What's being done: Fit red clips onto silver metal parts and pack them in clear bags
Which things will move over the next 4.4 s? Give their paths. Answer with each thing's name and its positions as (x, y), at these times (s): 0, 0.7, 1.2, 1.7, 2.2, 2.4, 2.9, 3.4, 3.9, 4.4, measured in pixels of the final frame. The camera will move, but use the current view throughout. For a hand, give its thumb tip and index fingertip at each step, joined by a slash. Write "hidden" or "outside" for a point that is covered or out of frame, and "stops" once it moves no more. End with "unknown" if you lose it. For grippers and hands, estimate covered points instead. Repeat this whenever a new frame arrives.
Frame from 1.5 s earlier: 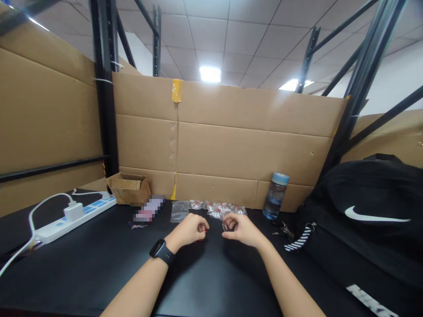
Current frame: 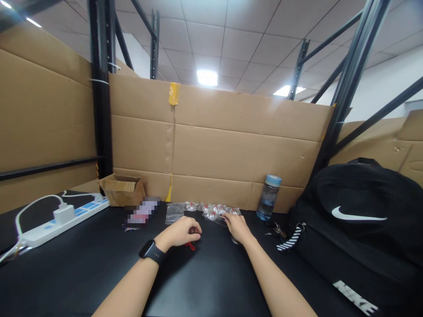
round silver metal part: hidden hidden hidden (211, 259) (211, 259) (210, 254) (211, 247) (214, 220) (226, 226) (232, 235)
small clear plastic bag: (225, 216) (220, 243) (220, 231) (216, 217) (177, 203) (172, 209) stops
small red clip: hidden hidden hidden (207, 259) (207, 259) (207, 253) (209, 246) (212, 222) (206, 230) (198, 242)
left hand: (199, 236)/(201, 234) (216, 240)/(215, 238) (214, 231)/(215, 233) (217, 237)/(216, 220) (174, 209)/(179, 209) (177, 217)/(177, 215) (190, 213)/(193, 211) (214, 224)/(209, 222) (203, 229)/(207, 230) (196, 242)/(199, 244)
right hand: (227, 220)/(223, 217) (219, 225)/(216, 227) (222, 216)/(219, 218) (220, 217)/(225, 206) (215, 258)/(207, 241) (216, 267)/(205, 250) (213, 254)/(206, 247) (212, 231)/(211, 222) (226, 233)/(223, 226) (232, 248)/(225, 233)

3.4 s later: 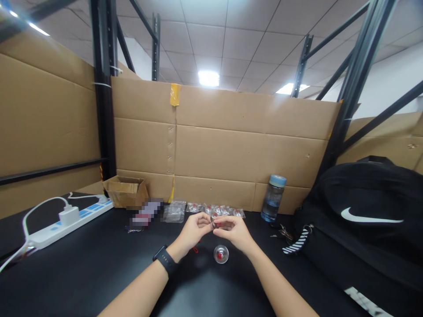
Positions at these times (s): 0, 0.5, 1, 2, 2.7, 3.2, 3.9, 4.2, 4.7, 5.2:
round silver metal part: (217, 223) (229, 228) (235, 237) (232, 240) hidden hidden hidden hidden hidden hidden
round silver metal part: (221, 254) (221, 254) (221, 254) (214, 225) (215, 229) (215, 227) (234, 233) (236, 240) (238, 238) (242, 241)
small red clip: (215, 225) (208, 233) (201, 245) hidden hidden hidden hidden hidden hidden hidden
small red clip: (220, 256) (220, 256) (220, 256) (219, 229) hidden hidden hidden hidden hidden hidden
left hand: (217, 227)/(212, 224) (206, 231)/(210, 233) (199, 244)/(202, 246) (209, 228)/(213, 230) (217, 230)/(217, 228) (218, 233)/(215, 229) (212, 231)/(213, 233) (207, 237)/(209, 240) (202, 244)/(206, 245) (204, 241)/(206, 243)
right hand: (215, 234)/(214, 224) (229, 235)/(226, 229) (236, 251)/(228, 235) (219, 222)/(218, 226) (219, 226)/(215, 220) (217, 237)/(213, 220) (233, 233)/(229, 226) (238, 240)/(232, 235) (239, 235)/(236, 235) (237, 235)/(237, 239)

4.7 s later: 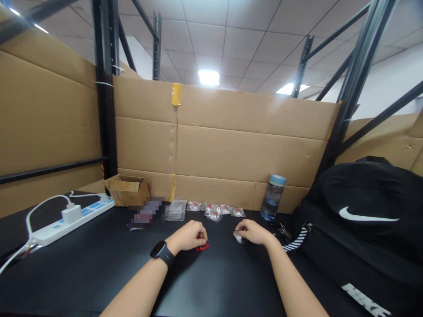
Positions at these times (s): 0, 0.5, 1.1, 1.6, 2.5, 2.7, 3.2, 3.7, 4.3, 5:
small clear plastic bag: (213, 214) (213, 214) (213, 214) (213, 214) (218, 223) (217, 225) (223, 230) (221, 228) (222, 238) (220, 220)
left hand: (202, 242)/(207, 243) (205, 239)/(207, 241) (207, 227)/(206, 222) (207, 228)/(207, 223) (207, 228)/(211, 226) (209, 229)/(214, 226) (212, 231)/(215, 227) (214, 226)/(213, 218) (220, 232)/(220, 220) (220, 236)/(217, 210)
right hand: (239, 233)/(236, 233) (237, 233)/(237, 237) (215, 231)/(213, 217) (216, 231)/(214, 222) (222, 229)/(216, 223) (220, 231)/(218, 228) (224, 229)/(221, 227) (221, 225)/(225, 225) (223, 221)/(228, 223) (226, 214)/(230, 210)

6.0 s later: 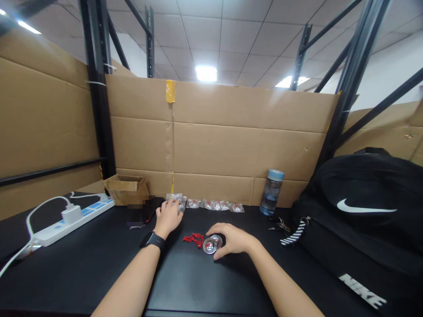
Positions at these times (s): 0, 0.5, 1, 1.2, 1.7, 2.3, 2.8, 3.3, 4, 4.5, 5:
round silver metal part: (210, 246) (211, 233) (216, 220) (216, 220) (232, 221) (238, 231) hidden hidden hidden hidden hidden
round silver metal part: (217, 243) (217, 243) (217, 243) (217, 243) (217, 243) (214, 242) (216, 240) (216, 228) (215, 220) (230, 222) (239, 233)
small red clip: hidden hidden (215, 220) (214, 220) (205, 231) hidden hidden hidden hidden hidden hidden
small red clip: hidden hidden (215, 244) (215, 244) (215, 244) (215, 243) hidden hidden (215, 221) (208, 227) (202, 232)
left hand: (180, 212)/(181, 205) (195, 216)/(202, 214) (215, 224)/(212, 221) (213, 225)/(212, 223) (200, 231)/(205, 232) (216, 248)/(225, 248) (213, 244)/(215, 247) (215, 232)/(219, 236) (216, 217)/(217, 222) (210, 225)/(210, 229) (199, 234)/(199, 237)
right hand: (215, 258)/(207, 238) (212, 237)/(207, 228) (212, 224)/(213, 213) (212, 225)/(214, 213) (233, 229)/(228, 223) (243, 238)/(234, 230) (226, 233)/(222, 225) (214, 242)/(210, 223) (217, 230)/(215, 214) (229, 232)/(227, 221) (244, 242)/(241, 233)

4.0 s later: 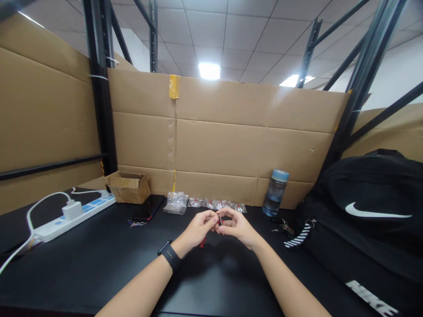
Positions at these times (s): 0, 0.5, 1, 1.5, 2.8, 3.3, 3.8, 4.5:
round silver metal part: (219, 221) (233, 223) (242, 234) stops
clear bag of metal parts: hidden (195, 203) (195, 203) (195, 203) (195, 203) (200, 204) (204, 205) (202, 207)
small red clip: (217, 222) (210, 227) (204, 232) hidden hidden hidden hidden hidden
left hand: (219, 217)/(220, 222) (212, 225)/(212, 230) (201, 234)/(200, 237) (204, 232)/(203, 235) (207, 216)/(206, 213) (207, 209)/(206, 199) (210, 210)/(210, 203) (227, 214)/(227, 205)
right hand: (220, 231)/(218, 214) (231, 233)/(230, 221) (247, 244)/(243, 234) (251, 243)/(241, 229) (240, 239)/(236, 229) stops

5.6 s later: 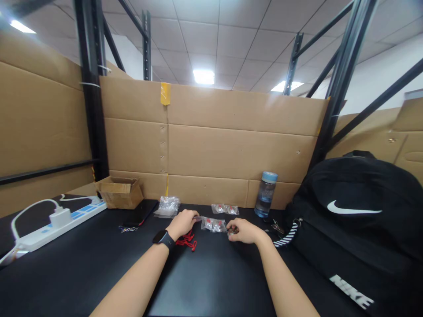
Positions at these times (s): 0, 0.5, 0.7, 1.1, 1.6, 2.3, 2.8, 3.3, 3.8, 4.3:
clear bag of metal parts: (198, 218) (195, 224) (195, 212) (208, 214) (209, 216) (205, 212) (205, 209) (206, 209) (209, 210) (211, 213)
left hand: (195, 221)/(199, 219) (192, 227)/(197, 223) (195, 213)/(198, 211) (211, 217)/(212, 209) (213, 216)/(210, 211) (204, 206)/(200, 203) (202, 204)/(198, 198) (203, 204)/(202, 202) (204, 207)/(206, 205) (210, 215)/(210, 210)
right hand: (232, 241)/(227, 232) (224, 233)/(220, 228) (219, 225)/(217, 218) (214, 217)/(215, 212) (213, 218)/(214, 216) (213, 216)/(215, 217) (214, 217)/(216, 216) (214, 219)/(217, 220) (219, 210)/(214, 208) (213, 217)/(212, 217)

